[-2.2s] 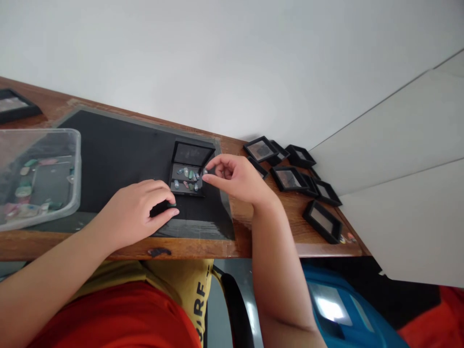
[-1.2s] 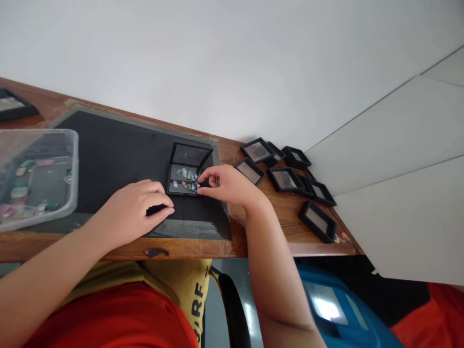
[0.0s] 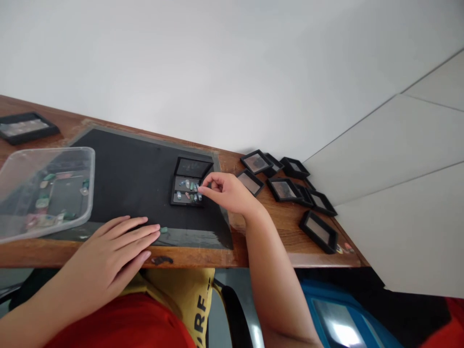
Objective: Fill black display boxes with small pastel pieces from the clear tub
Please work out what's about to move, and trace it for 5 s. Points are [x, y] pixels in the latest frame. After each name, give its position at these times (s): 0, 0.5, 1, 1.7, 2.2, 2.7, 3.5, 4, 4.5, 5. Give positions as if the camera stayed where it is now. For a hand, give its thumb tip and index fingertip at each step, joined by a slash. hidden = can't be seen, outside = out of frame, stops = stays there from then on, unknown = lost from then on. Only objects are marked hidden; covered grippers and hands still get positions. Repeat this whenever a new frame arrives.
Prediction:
black hinged display box: [190, 185] [190, 185] [190, 185] [190, 185] [190, 184] [186, 186] [181, 198] [181, 198] [185, 194] [180, 224]
left hand: [144, 255]/[159, 237] [165, 227]/[166, 227] [161, 233]/[153, 239] [152, 244]/[157, 250] unknown
right hand: [198, 189]/[203, 192] [198, 189]/[201, 193] [198, 190]/[208, 195] [199, 189]/[208, 195] [209, 172]/[213, 170] [206, 164]/[204, 168] [188, 220]/[197, 218] [187, 218]/[196, 215] [190, 218]/[186, 167] [207, 251]/[173, 179]

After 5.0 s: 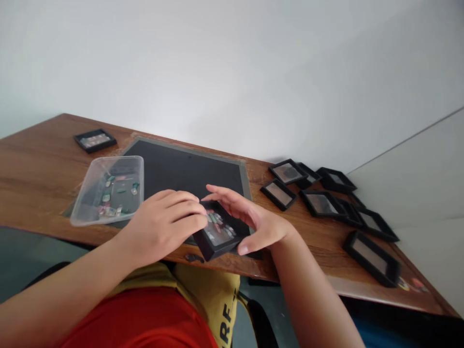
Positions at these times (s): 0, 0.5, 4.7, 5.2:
black hinged display box: [216, 230] [68, 105] [100, 137] [100, 137]
black hinged display box: [278, 194] [278, 194] [242, 182] [237, 184]
left hand: [188, 214]/[201, 224] [51, 105]/[60, 101] unknown
right hand: [241, 259]/[206, 189] [256, 180]/[242, 159] [229, 188]/[245, 170] [225, 192]/[238, 172]

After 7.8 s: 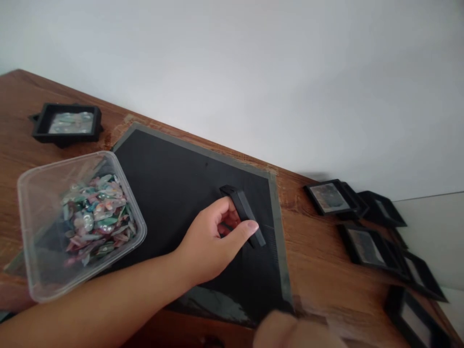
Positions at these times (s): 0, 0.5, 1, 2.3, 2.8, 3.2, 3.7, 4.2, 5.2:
black hinged display box: [242, 216] [237, 202] [241, 211] [267, 226] [256, 237] [247, 218] [241, 218] [248, 221] [255, 210]
left hand: [255, 223]/[245, 227] [252, 223]/[248, 226] [254, 231]/[253, 232] [238, 208]/[235, 206] [233, 208]/[230, 217] [232, 205]/[230, 212] [240, 207]/[233, 222] [243, 214]/[241, 226] [242, 238]/[244, 239]

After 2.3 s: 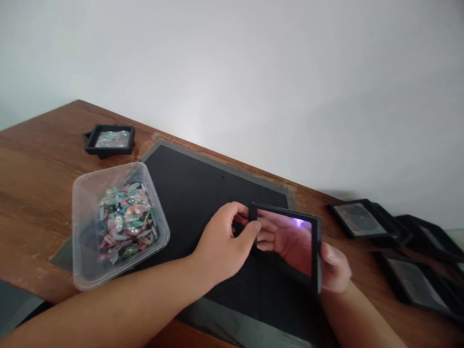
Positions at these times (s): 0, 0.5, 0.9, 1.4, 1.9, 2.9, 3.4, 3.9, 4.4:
black hinged display box: [286, 244] [275, 254] [265, 234] [258, 233] [266, 236] [273, 226] [258, 217] [256, 225] [254, 228]
left hand: [254, 223]/[251, 221] [249, 223]/[246, 232] [249, 219]/[246, 227] [258, 220]/[250, 236] [261, 228]/[259, 240] [260, 254]/[262, 254] [263, 241]/[259, 232] [262, 240]/[254, 231] [260, 238]/[246, 227]
right hand: [318, 245]/[257, 212] [313, 289]/[256, 223] [256, 271]/[265, 201] [253, 257]/[266, 200] [258, 274]/[254, 204] [280, 222]/[263, 202] [269, 216]/[256, 203] [249, 229]/[251, 219] [264, 224]/[249, 223]

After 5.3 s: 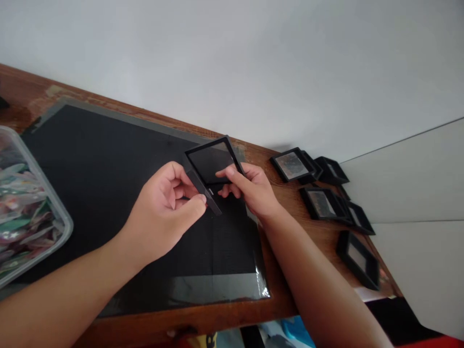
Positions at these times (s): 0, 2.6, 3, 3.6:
small mint green piece: hidden hidden [181, 233] [188, 218]
right hand: [226, 165]/[217, 176] [239, 159]/[253, 141] [214, 214]/[239, 169] [197, 218]/[202, 200]

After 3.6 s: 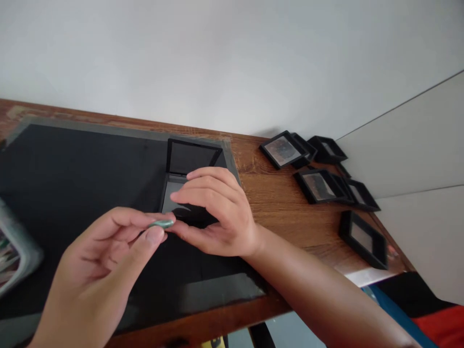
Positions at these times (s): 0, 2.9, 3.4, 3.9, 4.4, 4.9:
small mint green piece: [162, 223] hidden hidden [192, 183] [191, 185] [191, 188]
right hand: [169, 223]/[170, 204] [196, 197]/[195, 197] [188, 188]/[184, 184] [195, 186]/[192, 182] [170, 212]/[172, 193] [175, 213]/[173, 199]

